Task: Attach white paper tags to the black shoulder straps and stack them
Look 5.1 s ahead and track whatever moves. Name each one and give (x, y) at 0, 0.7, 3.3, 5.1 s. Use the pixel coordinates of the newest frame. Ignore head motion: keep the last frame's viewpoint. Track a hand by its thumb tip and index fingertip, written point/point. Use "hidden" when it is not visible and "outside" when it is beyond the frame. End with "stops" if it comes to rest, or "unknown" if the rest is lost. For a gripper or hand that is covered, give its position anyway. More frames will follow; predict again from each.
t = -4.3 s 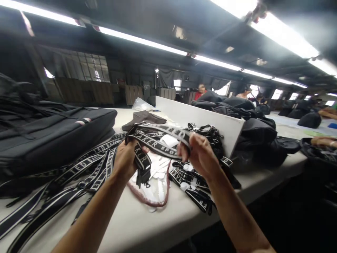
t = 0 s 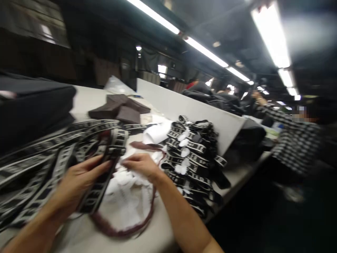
black lettered shoulder strap: (105, 169) (109, 175) (116, 170) (112, 179)
left hand: (119, 164)/(116, 157) (118, 173)/(111, 149) (121, 165)/(120, 160) (127, 169)/(126, 165)
right hand: (118, 166)/(121, 165) (115, 173)/(123, 178) (114, 165)/(118, 162) (115, 167)/(116, 168)

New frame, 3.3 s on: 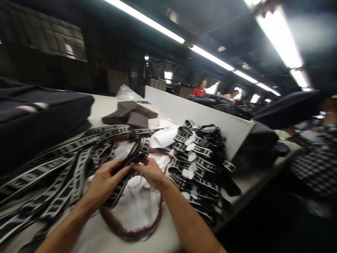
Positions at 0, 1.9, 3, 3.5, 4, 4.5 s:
black lettered shoulder strap: (126, 171) (123, 180) (128, 187) (128, 190) (128, 194) (128, 193)
white paper tag: hidden (127, 163) (126, 167) (125, 173) (124, 174) (128, 174)
left hand: (131, 167)/(130, 162) (136, 171)/(135, 167) (129, 167)/(124, 168) (124, 174)/(123, 178) (124, 175)/(125, 177) (126, 171)/(126, 178)
right hand: (126, 166)/(128, 164) (126, 168)/(126, 169) (128, 167)/(131, 170) (125, 175)/(130, 175) (124, 175)/(132, 179) (127, 174)/(132, 176)

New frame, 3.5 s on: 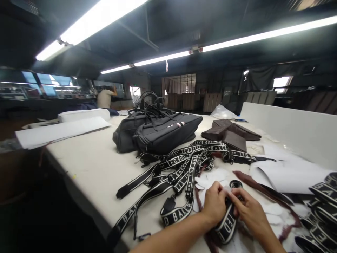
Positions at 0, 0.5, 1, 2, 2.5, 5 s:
black lettered shoulder strap: (230, 213) (230, 217) (229, 216) (226, 213) (229, 216) outside
right hand: (229, 194)/(232, 197) (228, 193)/(232, 202) (230, 193)/(232, 200) (230, 191)/(230, 198) (231, 187)/(234, 205) (306, 185)/(293, 177)

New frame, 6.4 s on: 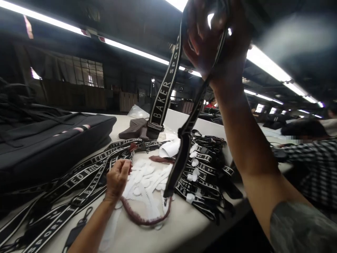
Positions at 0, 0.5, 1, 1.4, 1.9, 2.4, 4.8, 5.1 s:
black lettered shoulder strap: hidden (227, 223) (173, 182) (181, 158) (174, 185) (180, 168) hidden (136, 183)
left hand: (129, 161)/(130, 164) outside/(227, 243) (148, 178)/(139, 171) (167, 185)/(157, 179) (178, 172)/(171, 173) (179, 182)/(179, 186) unknown

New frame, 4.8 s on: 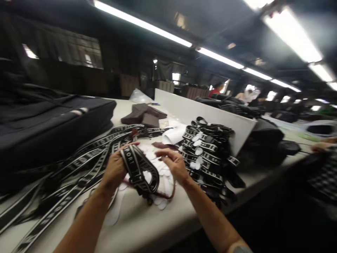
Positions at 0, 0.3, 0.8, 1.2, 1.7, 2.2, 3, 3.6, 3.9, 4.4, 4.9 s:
black lettered shoulder strap: hidden (135, 171) (134, 165) (135, 171) (129, 178) (132, 178) (145, 172) (144, 169) (138, 174) (144, 170) (136, 166)
right hand: (159, 160)/(153, 157) (132, 170)/(136, 152) (134, 177)/(134, 159) (139, 168)/(137, 169) (131, 174)/(130, 172) (120, 187)/(127, 168) (140, 173)/(144, 168) (137, 172)/(144, 163) (137, 171)/(136, 164) (138, 169)/(145, 154) (137, 172)/(142, 153)

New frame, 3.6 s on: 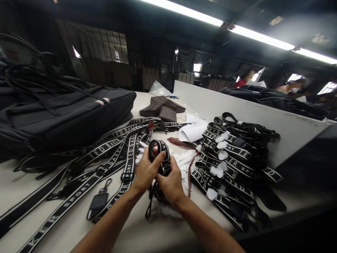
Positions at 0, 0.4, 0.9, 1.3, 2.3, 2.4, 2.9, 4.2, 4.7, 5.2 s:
black lettered shoulder strap: (160, 167) (152, 173) (159, 169) (152, 163) (158, 150) (149, 145) (135, 145) (167, 163) (163, 159) (159, 157)
white paper tag: hidden hidden hidden hidden hidden hidden (155, 148) (176, 158) hidden hidden
left hand: (165, 152)/(159, 149) (148, 142)/(150, 152) (160, 151)/(166, 152) (154, 148)/(160, 148) (162, 150)/(162, 150) (153, 144)/(154, 145) (137, 141)/(138, 141) (170, 160)/(170, 156) unknown
right hand: (152, 170)/(160, 160) (151, 170)/(151, 160) (153, 167)/(162, 150) (151, 170)/(158, 149) (155, 165)/(156, 155) (152, 168)/(150, 159) (165, 153)/(161, 151) (174, 145)/(176, 150) unknown

